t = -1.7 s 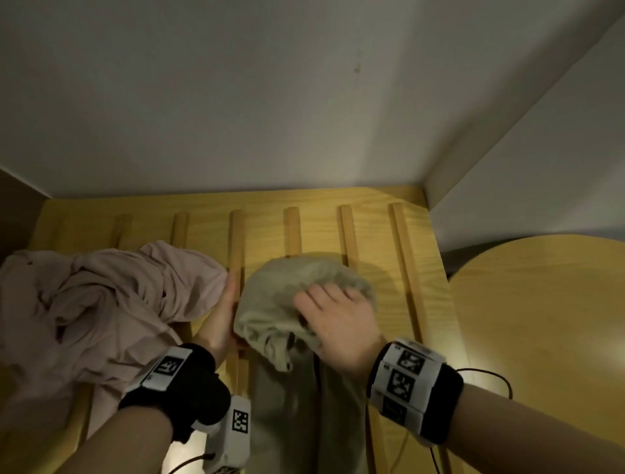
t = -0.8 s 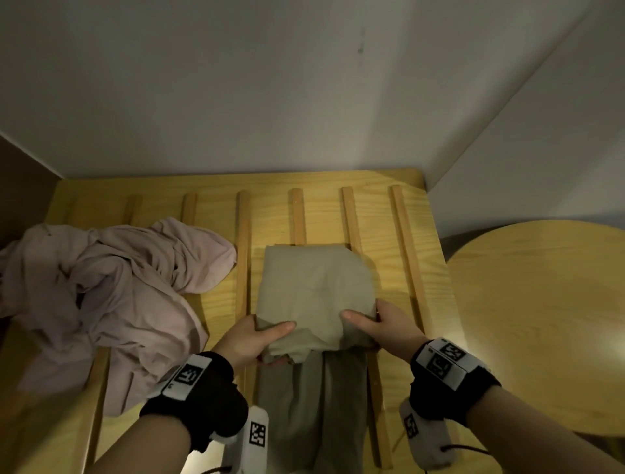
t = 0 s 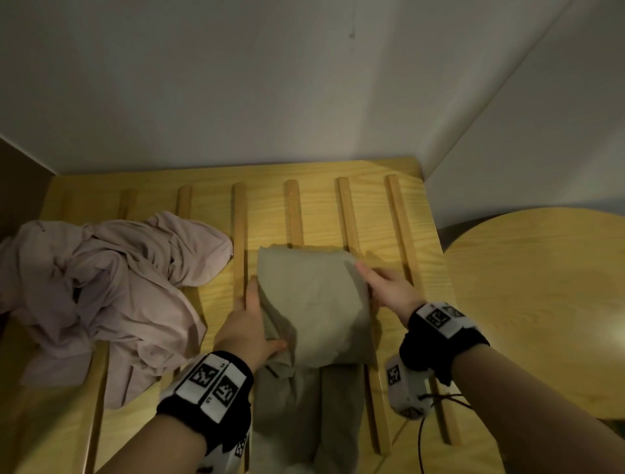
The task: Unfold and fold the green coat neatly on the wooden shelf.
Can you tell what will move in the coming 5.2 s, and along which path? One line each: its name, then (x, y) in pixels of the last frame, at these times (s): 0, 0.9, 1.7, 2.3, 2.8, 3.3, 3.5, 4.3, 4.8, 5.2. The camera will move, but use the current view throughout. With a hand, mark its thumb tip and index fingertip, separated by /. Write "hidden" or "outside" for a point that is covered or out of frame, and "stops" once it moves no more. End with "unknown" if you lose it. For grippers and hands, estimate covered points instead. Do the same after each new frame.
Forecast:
green coat: (312, 342) (322, 340) (317, 338) (312, 326) (314, 328) (313, 329) (311, 327) (315, 322) stops
left hand: (289, 340)/(253, 268) (315, 291)/(306, 256) (299, 314)/(251, 279) (303, 362)/(261, 284) (298, 324)/(293, 298) (290, 328)/(296, 307) (290, 334)/(295, 314) (287, 458)/(308, 417) outside/(308, 426) (267, 459)/(279, 431)
right hand: (353, 257)/(352, 279) (326, 279)/(334, 253) (329, 304)/(343, 254) (321, 338)/(318, 272) (331, 321)/(317, 294) (310, 350)/(304, 296) (300, 335)/(295, 286) (367, 456)/(338, 422) (349, 456)/(331, 409) (329, 435)/(311, 384)

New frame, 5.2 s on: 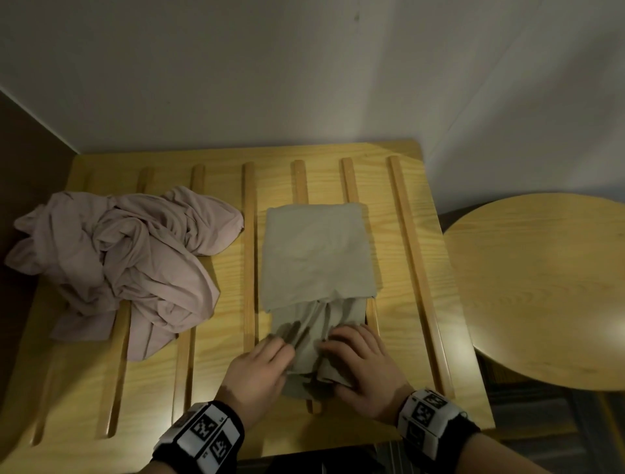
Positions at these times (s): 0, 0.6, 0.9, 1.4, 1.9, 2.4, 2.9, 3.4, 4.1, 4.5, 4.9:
green coat: (318, 285) (316, 280) (317, 277) (319, 280) (320, 280) (320, 267) (321, 264) (320, 259) (318, 256) (318, 251) (317, 251)
left hand: (276, 407)/(288, 380) (306, 407)/(308, 368) (317, 368)/(330, 333) (315, 431)/(318, 393) (328, 389)/(331, 356) (326, 330)/(330, 316) (318, 298)/(334, 261) (321, 261)/(325, 248) (319, 291)/(335, 264) (320, 292)/(344, 259) (315, 318)/(344, 280)
right hand: (333, 385)/(317, 342) (333, 383)/(321, 362) (332, 386)/(313, 351) (345, 416)/(333, 386) (358, 404)/(330, 355) (339, 339)/(334, 326) (337, 319)/(336, 305) (330, 306)/(323, 301) (352, 279)/(347, 279) (353, 286)/(348, 280) (355, 278)/(363, 274)

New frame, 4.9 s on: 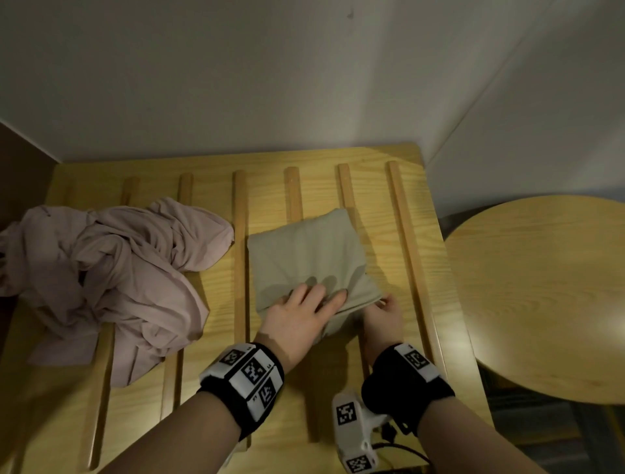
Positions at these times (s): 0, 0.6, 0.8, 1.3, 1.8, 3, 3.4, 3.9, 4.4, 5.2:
left hand: (309, 339)/(340, 298) (302, 330)/(302, 307) (292, 325)/(293, 306) (284, 309)/(283, 278) (284, 304)/(274, 282) (277, 284)/(268, 280) (267, 296)/(267, 289) (262, 320)/(255, 276) (323, 347)/(336, 302) (352, 315)/(357, 302)
right hand: (351, 294)/(360, 290) (362, 296)/(353, 284) (364, 300)/(355, 288) (336, 308)/(319, 293) (285, 302)/(279, 286) (299, 297)/(296, 290) (293, 327)/(304, 301) (315, 308)/(314, 294) (368, 320)/(359, 296) (365, 310)/(371, 305)

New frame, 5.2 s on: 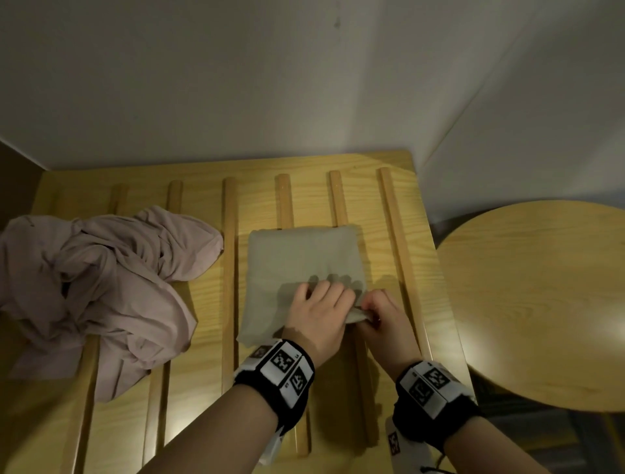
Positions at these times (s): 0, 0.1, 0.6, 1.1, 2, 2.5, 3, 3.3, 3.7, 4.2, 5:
green coat: (301, 276) (299, 274) (304, 273) (304, 276) (299, 271) (298, 270) (299, 277) (301, 277) (325, 227) (382, 163) (385, 167)
left hand: (342, 325)/(347, 312) (340, 311)/(343, 310) (311, 346)/(333, 309) (311, 349)/(325, 316) (338, 332)/(353, 295) (332, 315)/(340, 290) (268, 299)/(254, 292) (268, 307)/(261, 286) (294, 264)/(272, 240) (335, 195)/(324, 185) (355, 192)/(356, 198)
right hand: (355, 320)/(361, 315) (347, 320)/(354, 316) (361, 318)/(359, 311) (354, 336)/(354, 319) (351, 326)/(338, 313) (337, 292)/(345, 286) (319, 293)/(339, 275) (321, 302)/(337, 268) (355, 252)/(368, 222) (409, 176)/(422, 161) (420, 188)/(419, 191)

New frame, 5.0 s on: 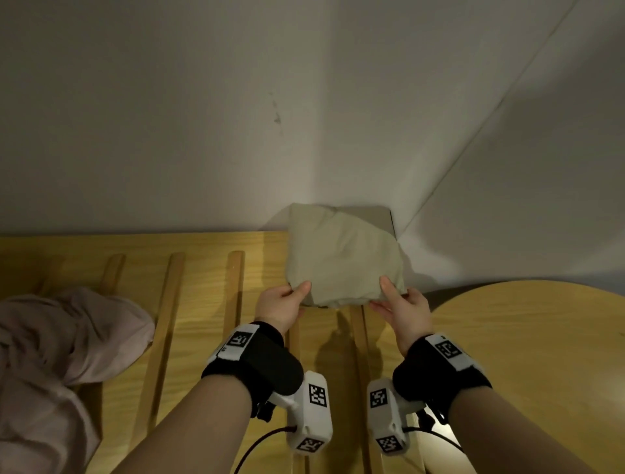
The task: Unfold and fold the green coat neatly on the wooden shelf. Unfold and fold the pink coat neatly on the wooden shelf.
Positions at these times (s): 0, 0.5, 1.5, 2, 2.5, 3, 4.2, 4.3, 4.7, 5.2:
pink coat: (54, 366) (54, 366) (54, 366) (109, 346) (127, 359) (144, 364) (191, 349) (187, 361) (169, 342) (175, 301)
left hand: (309, 281)/(310, 288) (310, 272)/(295, 266) (113, 396)/(115, 388) outside outside unknown
right hand: (382, 279)/(385, 279) (385, 276)/(394, 278) (211, 354)/(207, 357) outside/(56, 386) (71, 424)/(33, 424) (63, 468)/outside unknown

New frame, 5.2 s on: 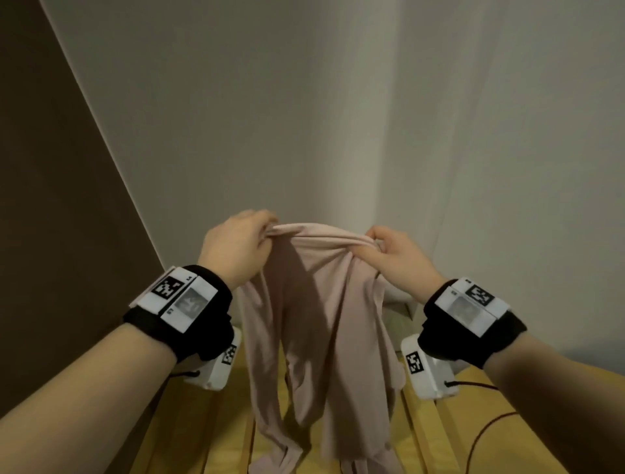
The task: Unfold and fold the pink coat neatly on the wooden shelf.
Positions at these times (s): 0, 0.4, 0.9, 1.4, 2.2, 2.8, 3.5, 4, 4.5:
pink coat: (322, 337) (338, 345) (308, 324) (318, 328) (335, 320) (331, 363) (308, 375) (301, 375) (323, 376)
left hand: (266, 235)/(275, 220) (317, 245)/(317, 251) (310, 181)/(332, 190) (308, 297)/(282, 231) (340, 327)/(346, 318) (291, 269)/(315, 294) (313, 299)/(329, 257) (264, 274)/(264, 265) (260, 304)/(230, 303)
right hand: (350, 246)/(363, 254) (350, 210)/(361, 222) (333, 294)/(328, 261) (379, 203)/(368, 202) (353, 232)/(326, 189) (375, 294)/(374, 254) (345, 375)/(332, 370) (348, 328)/(359, 331) (396, 308)/(413, 310)

